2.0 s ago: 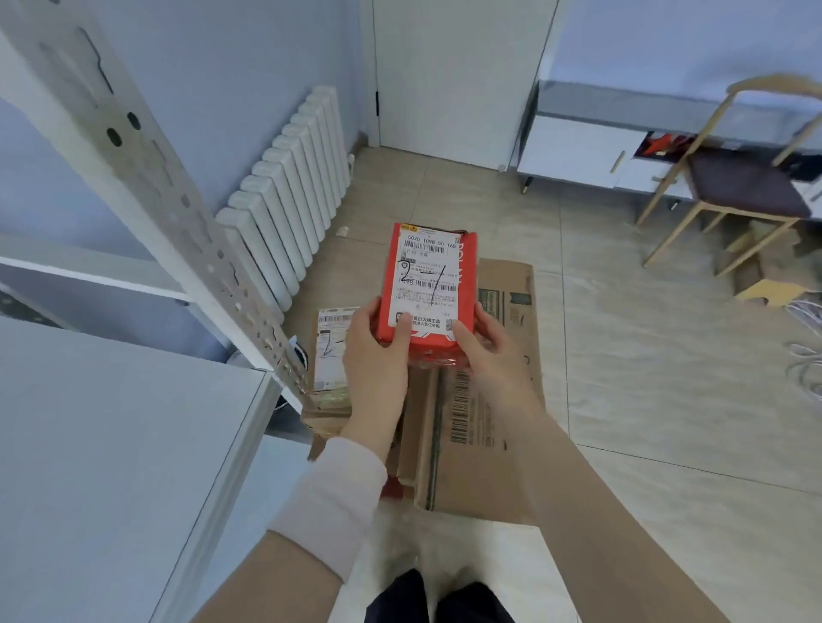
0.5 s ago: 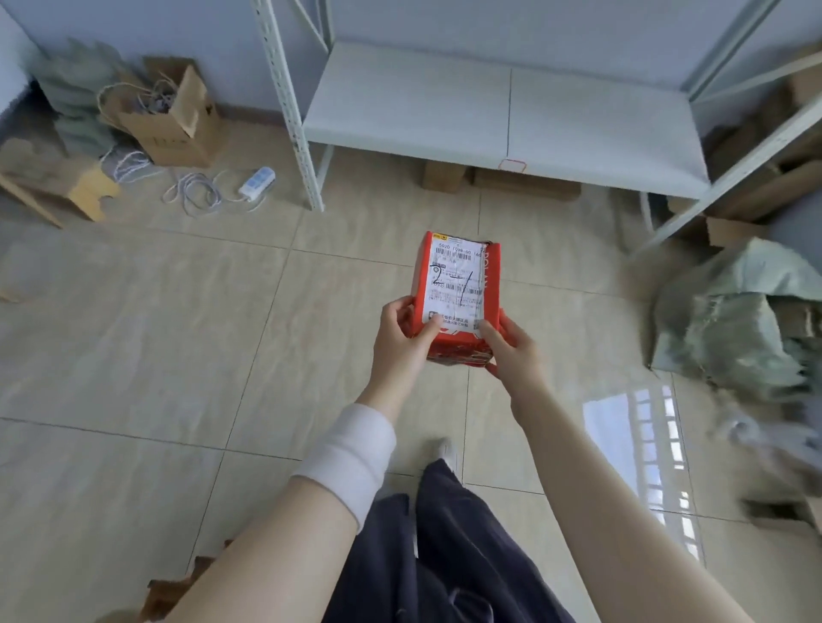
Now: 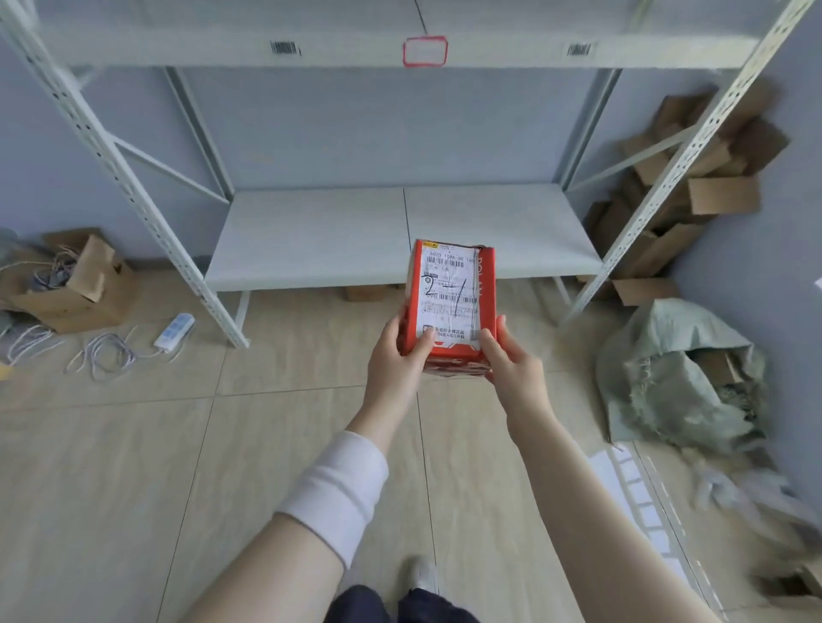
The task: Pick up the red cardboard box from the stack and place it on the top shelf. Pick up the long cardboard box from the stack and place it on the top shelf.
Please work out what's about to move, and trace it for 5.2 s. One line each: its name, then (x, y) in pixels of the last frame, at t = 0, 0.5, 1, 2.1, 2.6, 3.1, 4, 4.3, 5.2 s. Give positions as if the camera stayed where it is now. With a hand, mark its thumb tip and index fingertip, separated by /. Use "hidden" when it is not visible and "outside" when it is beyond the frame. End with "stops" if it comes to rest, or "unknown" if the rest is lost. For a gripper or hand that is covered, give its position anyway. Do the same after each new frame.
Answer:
red cardboard box: (451, 304) outside outside outside outside outside outside stops
left hand: (433, 327)/(417, 304) outside outside outside outside outside outside outside outside
right hand: (478, 328)/(490, 311) outside outside outside outside outside outside outside outside

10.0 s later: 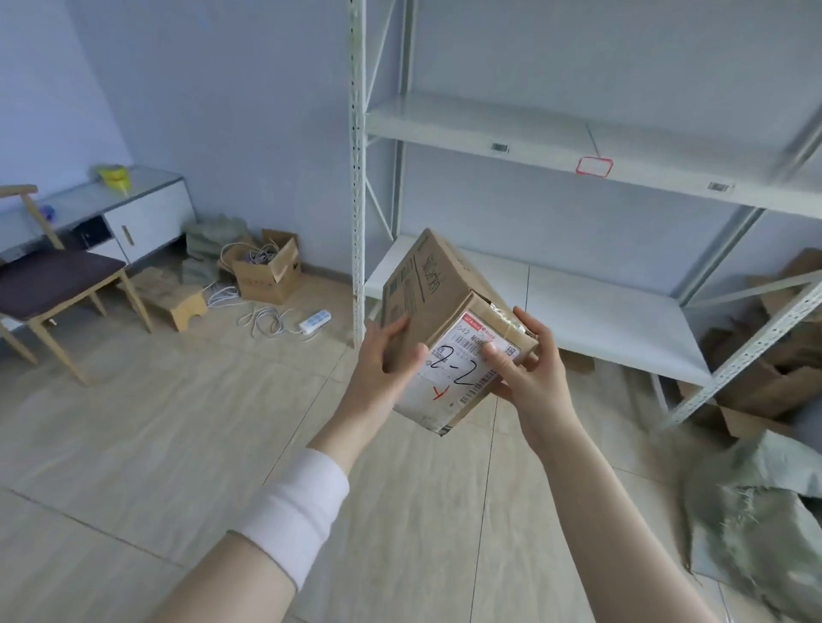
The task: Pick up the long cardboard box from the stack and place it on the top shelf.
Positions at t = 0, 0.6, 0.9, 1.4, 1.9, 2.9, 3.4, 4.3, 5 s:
long SukGarden cardboard box: (450, 328) (473, 182) (477, 124) (437, 90) (431, 103) (445, 98) (449, 100) (457, 98) (445, 100)
left hand: (434, 344)/(411, 312) (452, 204)/(432, 179) (464, 140)/(441, 117) (421, 112)/(402, 89) (413, 122)/(400, 98) (427, 117)/(417, 98) (425, 117)/(420, 100) (433, 114)/(428, 97) (418, 116)/(406, 100)
right hand: (481, 346)/(509, 309) (472, 198)/(486, 165) (481, 136)/(491, 103) (432, 96)/(443, 69) (424, 104)/(434, 84) (435, 104)/(443, 95) (436, 117)/(443, 107) (443, 111)/(451, 103) (433, 120)/(446, 110)

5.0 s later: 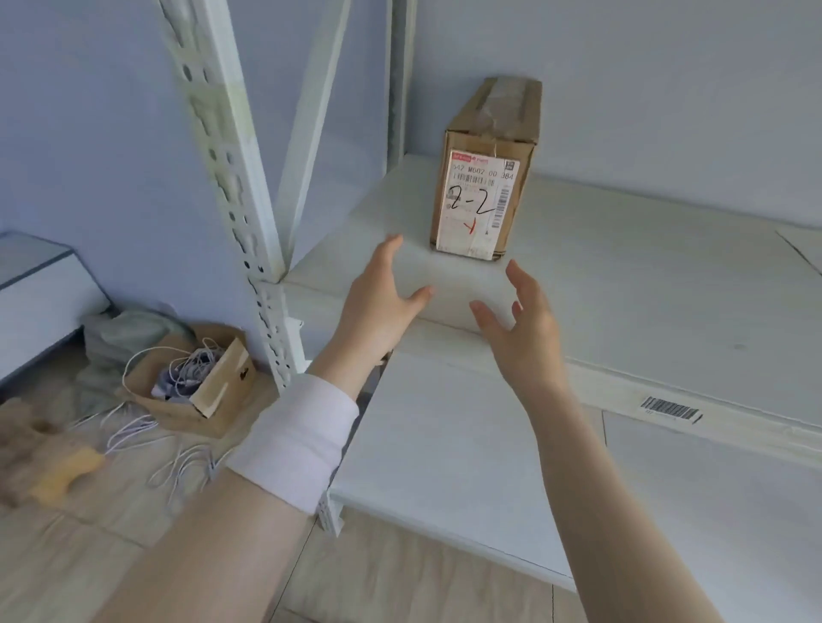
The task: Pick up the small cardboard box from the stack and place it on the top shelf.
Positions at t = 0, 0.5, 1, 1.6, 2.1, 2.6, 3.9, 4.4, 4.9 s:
left hand: (430, 285)/(395, 231) (327, 578)/(308, 515) outside unknown
right hand: (474, 301)/(509, 261) (374, 579)/(381, 511) outside unknown

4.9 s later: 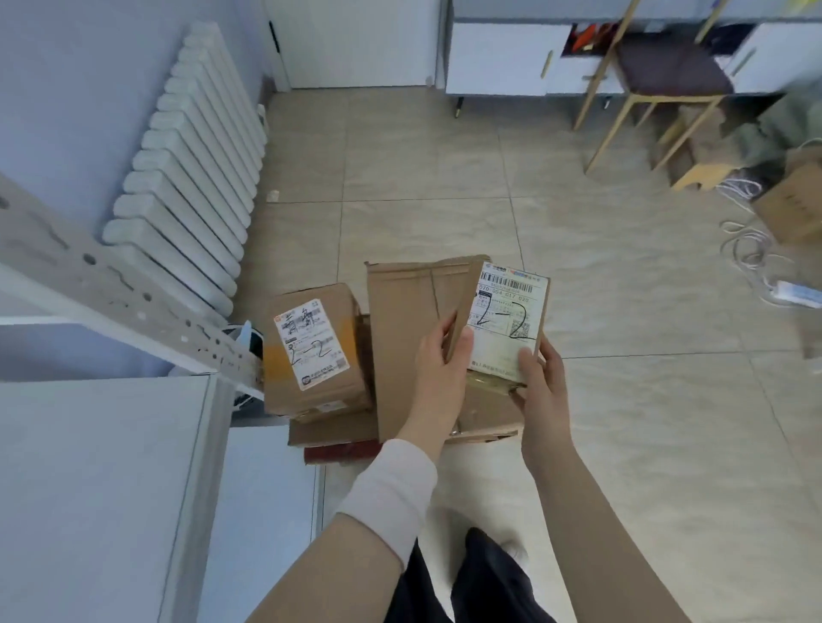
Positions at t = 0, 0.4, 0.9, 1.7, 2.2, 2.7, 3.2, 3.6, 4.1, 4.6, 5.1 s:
small cardboard box with yellowish tape: (502, 324) (796, 461) outside outside outside outside outside outside outside outside outside
left hand: (470, 328)/(462, 309) (821, 471)/(798, 438) outside outside outside outside outside outside outside outside outside
right hand: (520, 350)/(530, 328) outside outside outside outside unknown

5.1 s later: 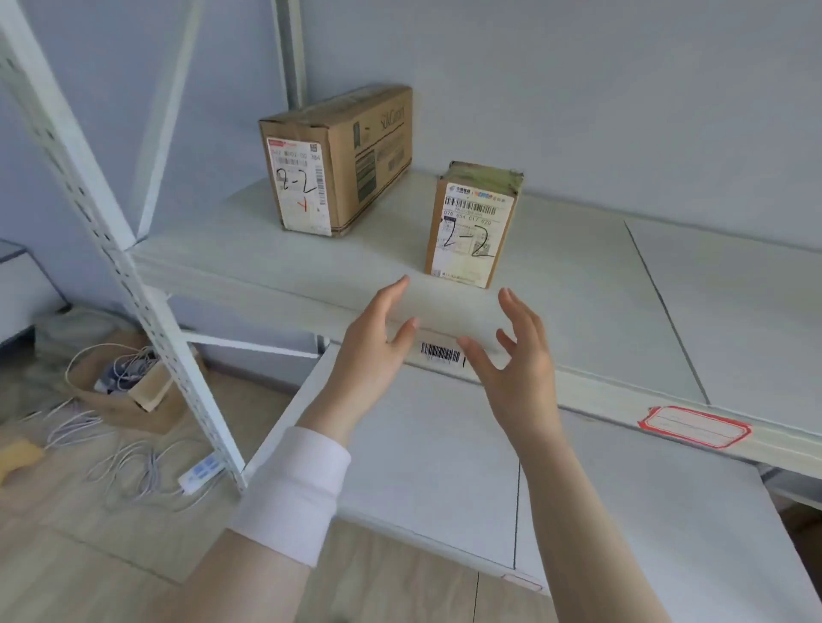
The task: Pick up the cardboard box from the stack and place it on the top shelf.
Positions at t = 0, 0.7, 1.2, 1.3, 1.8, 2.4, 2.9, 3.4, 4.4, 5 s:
left hand: (413, 319)/(408, 278) outside outside outside unknown
right hand: (460, 340)/(497, 291) outside outside outside unknown

